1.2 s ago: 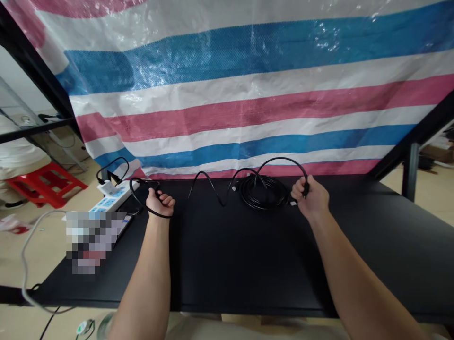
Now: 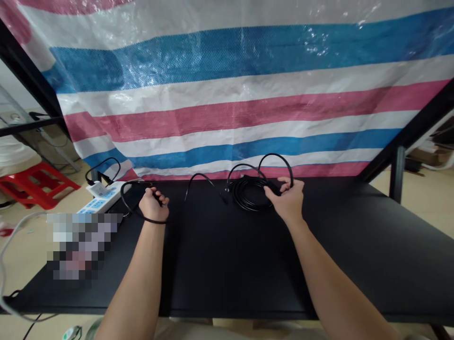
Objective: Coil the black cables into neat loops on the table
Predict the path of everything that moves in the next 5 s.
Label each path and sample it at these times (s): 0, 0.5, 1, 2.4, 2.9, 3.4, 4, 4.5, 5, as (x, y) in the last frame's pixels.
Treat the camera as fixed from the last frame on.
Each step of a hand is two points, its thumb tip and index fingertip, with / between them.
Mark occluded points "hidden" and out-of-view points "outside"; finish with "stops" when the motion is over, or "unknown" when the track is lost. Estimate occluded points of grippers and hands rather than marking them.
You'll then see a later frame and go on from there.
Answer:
black cable: (220, 189) (222, 174) (230, 177) (216, 185) (195, 192) (202, 199) stops
black cable: hidden hidden hidden (250, 193) (250, 193) (250, 193) (256, 192) (259, 186) (245, 178)
left hand: (150, 189)/(153, 190) (157, 188)/(157, 190) (191, 182)/(191, 190) (202, 196)/(202, 184) (201, 207)/(200, 195) (211, 216)/(215, 210) (212, 213)/(213, 212) (220, 201)/(217, 191) (206, 190)/(207, 192)
right hand: (263, 186)/(281, 180) (294, 171)/(293, 185) (242, 192)/(261, 191) (233, 198)/(236, 205) (215, 198)/(219, 195) (255, 188)/(255, 192) (275, 192)/(273, 194) (278, 188)/(279, 185) (299, 179)/(289, 182)

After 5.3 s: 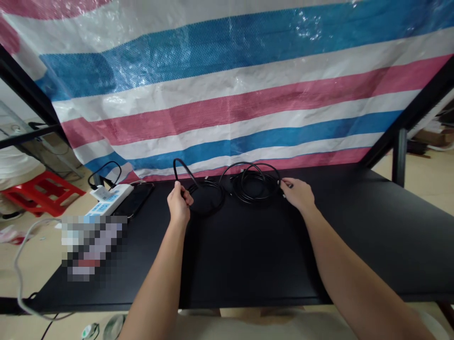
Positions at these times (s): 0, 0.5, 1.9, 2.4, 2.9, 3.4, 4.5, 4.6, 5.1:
black cable: (226, 178) (210, 173) (225, 170) (237, 165) (238, 175) (242, 180) (197, 186) (198, 192) (196, 193)
left hand: (178, 177)/(182, 190) (152, 190)/(155, 195) (167, 186)/(170, 189) (178, 182)/(182, 182) (201, 187)/(203, 191) (221, 198)/(219, 190) (185, 193)/(182, 188) (186, 196)/(183, 190) (214, 208)/(216, 204)
right hand: (281, 182)/(279, 181) (276, 186)/(274, 185) (283, 163)/(283, 182) (254, 183)/(272, 178) (268, 170)/(269, 186) (248, 186)/(256, 192) (213, 192)/(215, 197) (213, 193)/(216, 196) (218, 191)/(216, 190)

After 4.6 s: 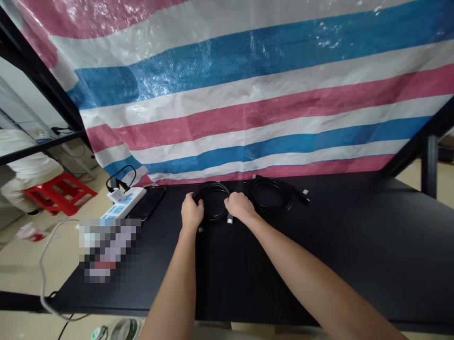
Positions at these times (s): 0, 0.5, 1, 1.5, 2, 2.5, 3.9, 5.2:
black cable: (271, 195) (271, 195) (271, 195) (271, 194) (271, 188) (251, 180) (242, 181) (253, 200)
left hand: (199, 200)/(195, 194) (228, 214)/(229, 209) (209, 200)/(212, 201) (207, 203)/(207, 200) (228, 202)/(222, 189) (215, 189)/(216, 195) (193, 194)/(194, 196) (228, 189)/(223, 204)
right hand: (226, 199)/(228, 202) (232, 197)/(229, 195) (291, 192)/(288, 191) (287, 195)/(285, 195) (289, 190)/(289, 185) (304, 181)/(300, 181) (280, 182)/(284, 191) (279, 192)/(274, 203)

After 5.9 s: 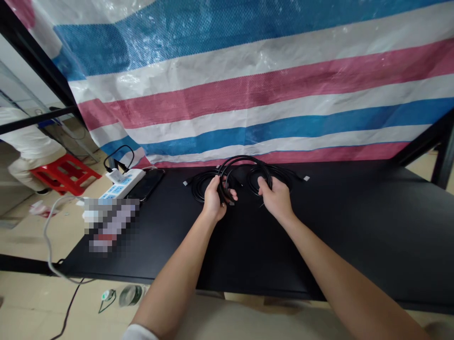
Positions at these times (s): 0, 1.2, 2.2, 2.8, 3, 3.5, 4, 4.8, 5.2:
black cable: (243, 172) (206, 179) (214, 179) stops
black cable: hidden (269, 180) (269, 180) (275, 178) (274, 177) (267, 195) (267, 193) (266, 193) (247, 199)
left hand: (219, 171)/(224, 178) (206, 189)/(200, 184) (227, 193)/(227, 194) (224, 185)/(224, 187) (223, 181)/(219, 173) (244, 188)/(242, 192) (242, 186)/(240, 185) (229, 177)/(224, 189) (217, 171)/(216, 193)
right hand: (258, 177)/(262, 190) (228, 179)/(229, 175) (278, 183)/(285, 180) (292, 173)/(294, 171) (294, 169)/(298, 165) (289, 166)/(283, 170) (284, 177)/(279, 178) (303, 163)/(296, 164) (274, 189)/(264, 180)

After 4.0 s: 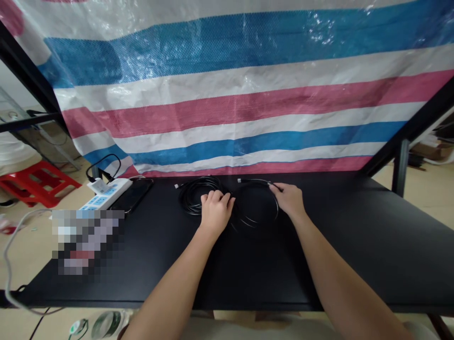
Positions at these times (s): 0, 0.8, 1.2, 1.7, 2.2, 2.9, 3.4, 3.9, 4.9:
black cable: (255, 203) (253, 204) (236, 210) (223, 197) (236, 177) (239, 174) (247, 179) (252, 193) (223, 186)
left hand: (232, 197)/(230, 195) (219, 188)/(214, 200) (207, 182)/(206, 204) (186, 177)/(187, 174) (175, 177)/(181, 185) (188, 178)/(189, 187) (196, 181)/(195, 189) (218, 189)/(218, 201) (204, 180)/(198, 180)
right hand: (271, 187)/(266, 188) (287, 175)/(281, 176) (262, 199)/(253, 191) (286, 186)/(284, 183) (293, 170)/(295, 176) (255, 189)/(274, 183) (289, 171)/(280, 189) (265, 185)/(267, 191) (234, 193)/(237, 199)

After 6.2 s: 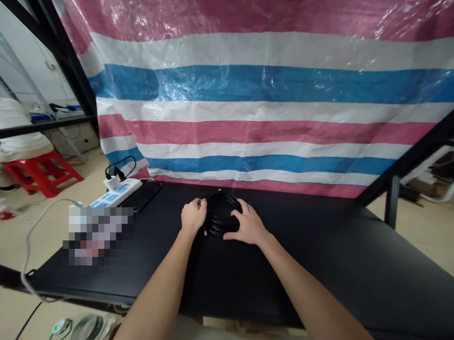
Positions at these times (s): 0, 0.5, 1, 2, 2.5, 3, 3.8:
black cable: (222, 212) (243, 224) (256, 208) (264, 205) stops
left hand: (202, 201)/(205, 207) (207, 207)/(207, 205) (201, 211)/(203, 210) (201, 218)/(203, 220) (199, 217)/(201, 219) (195, 216)/(198, 216) (193, 215)/(196, 214)
right hand: (222, 239)/(228, 217) (245, 251)/(254, 235) (249, 224)/(263, 218) (285, 210)/(289, 211) (272, 213)/(276, 218) (269, 214)/(274, 220) (284, 212)/(281, 219)

